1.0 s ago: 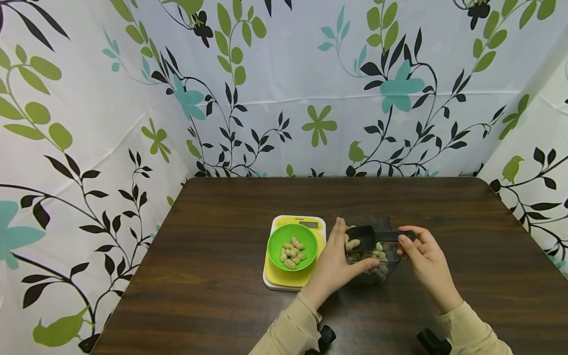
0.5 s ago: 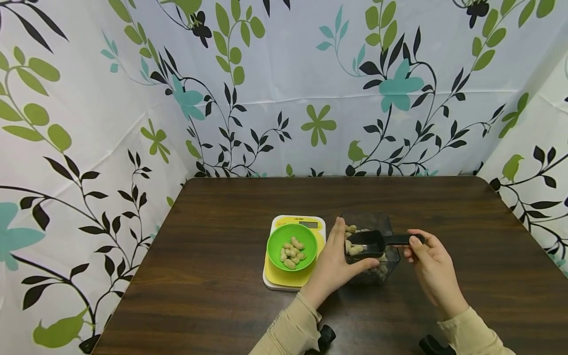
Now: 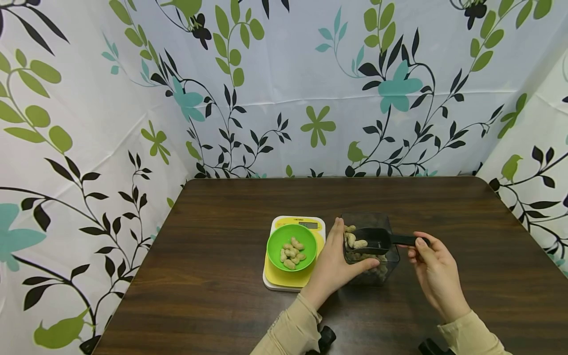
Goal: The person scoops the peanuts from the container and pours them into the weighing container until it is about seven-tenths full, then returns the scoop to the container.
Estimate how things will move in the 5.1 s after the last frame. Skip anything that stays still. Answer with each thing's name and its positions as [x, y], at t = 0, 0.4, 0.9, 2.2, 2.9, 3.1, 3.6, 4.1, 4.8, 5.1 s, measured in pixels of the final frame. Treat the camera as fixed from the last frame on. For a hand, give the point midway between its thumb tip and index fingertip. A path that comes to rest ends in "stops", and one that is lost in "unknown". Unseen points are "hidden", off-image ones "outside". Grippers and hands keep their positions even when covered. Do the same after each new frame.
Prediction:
black plastic scoop: [383, 240] [383, 234] [363, 221] [320, 229] [320, 229] [320, 228] [350, 211] [374, 212] [385, 226] [379, 234]
small scoopful of peanuts: [356, 243] [356, 236] [335, 226] [298, 238] hidden hidden hidden hidden hidden hidden
left hand: [353, 236] [350, 232] [328, 222] [285, 243] [284, 243] [282, 237] [305, 224] [338, 228] [351, 236] [351, 237]
right hand: [410, 235] [411, 229] [389, 215] [340, 218] [339, 219] [343, 216] [378, 203] [405, 206] [405, 216] [389, 222]

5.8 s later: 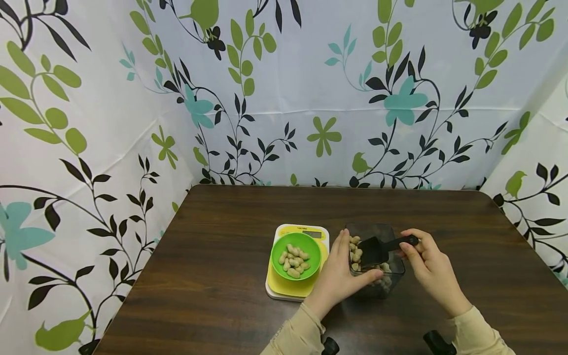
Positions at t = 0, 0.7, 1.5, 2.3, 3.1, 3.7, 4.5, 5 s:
right hand: [398, 238] [399, 241] [380, 241] [387, 244] [396, 241] [397, 245] [392, 235] [396, 237]

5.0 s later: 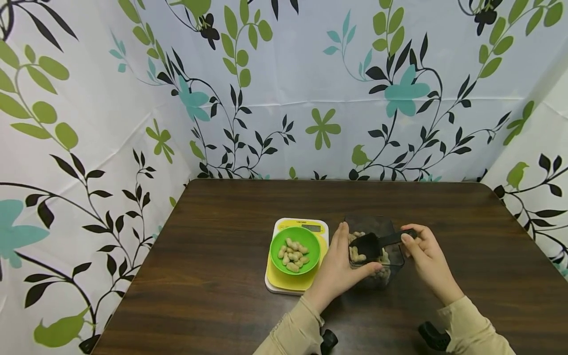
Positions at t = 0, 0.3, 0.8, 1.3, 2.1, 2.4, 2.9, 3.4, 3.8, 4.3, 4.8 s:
black plastic scoop: [375, 244] [375, 242] [380, 243] [381, 245] [386, 245] [388, 243] [389, 241] [383, 232] [357, 222] [333, 229] [324, 236]
scoopful of peanuts: [357, 254] [357, 252] [358, 252] [359, 253] [360, 245] [362, 241] [364, 239] [356, 231] [332, 223] [310, 232] [309, 245]
right hand: [396, 232] [395, 229] [399, 227] [404, 234] [412, 241] [417, 242] [417, 238] [410, 229] [386, 219] [359, 220] [345, 227]

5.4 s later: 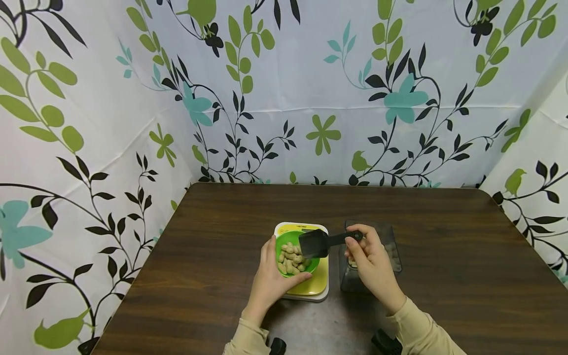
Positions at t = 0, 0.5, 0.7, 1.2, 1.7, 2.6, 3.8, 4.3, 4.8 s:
black plastic scoop: [323, 243] [340, 228] [358, 219] [391, 222] [397, 231] [382, 242] [375, 248] stops
left hand: [287, 251] [291, 237] [304, 232] [347, 234] [358, 242] stops
right hand: [342, 235] [367, 220] [386, 213] [419, 213] [412, 220] [385, 227] [389, 234] [390, 234] [389, 238]

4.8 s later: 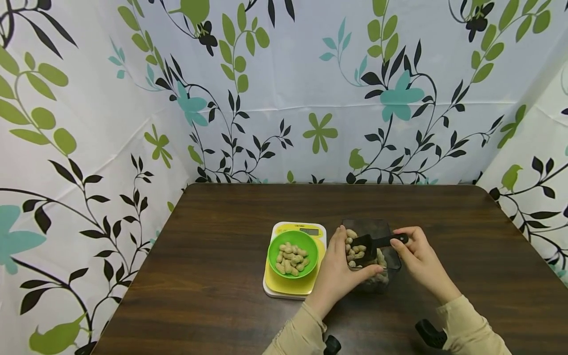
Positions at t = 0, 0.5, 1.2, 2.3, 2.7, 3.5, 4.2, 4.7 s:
black plastic scoop: [371, 246] [369, 245] [372, 246] [384, 248] [385, 246] [359, 227] [332, 232] [325, 242]
scoopful of peanuts: [356, 252] [356, 252] [357, 252] [362, 249] [363, 246] [336, 229] [311, 236] [307, 246]
right hand: [388, 235] [387, 236] [394, 238] [408, 246] [411, 242] [385, 223] [356, 226] [342, 235]

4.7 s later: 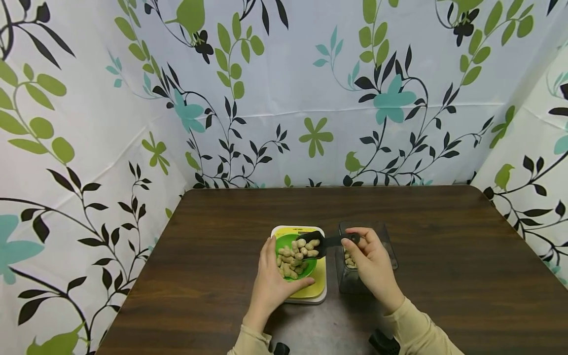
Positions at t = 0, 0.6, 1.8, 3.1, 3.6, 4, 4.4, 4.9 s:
black plastic scoop: [322, 244] [322, 243] [379, 227] [372, 247] [370, 248] [367, 246] [370, 240] [371, 239]
left hand: [288, 255] [288, 255] [338, 240] [351, 244] stops
right hand: [339, 236] [341, 237] [403, 218] [376, 245] [376, 245] [380, 243] [384, 235] [394, 236]

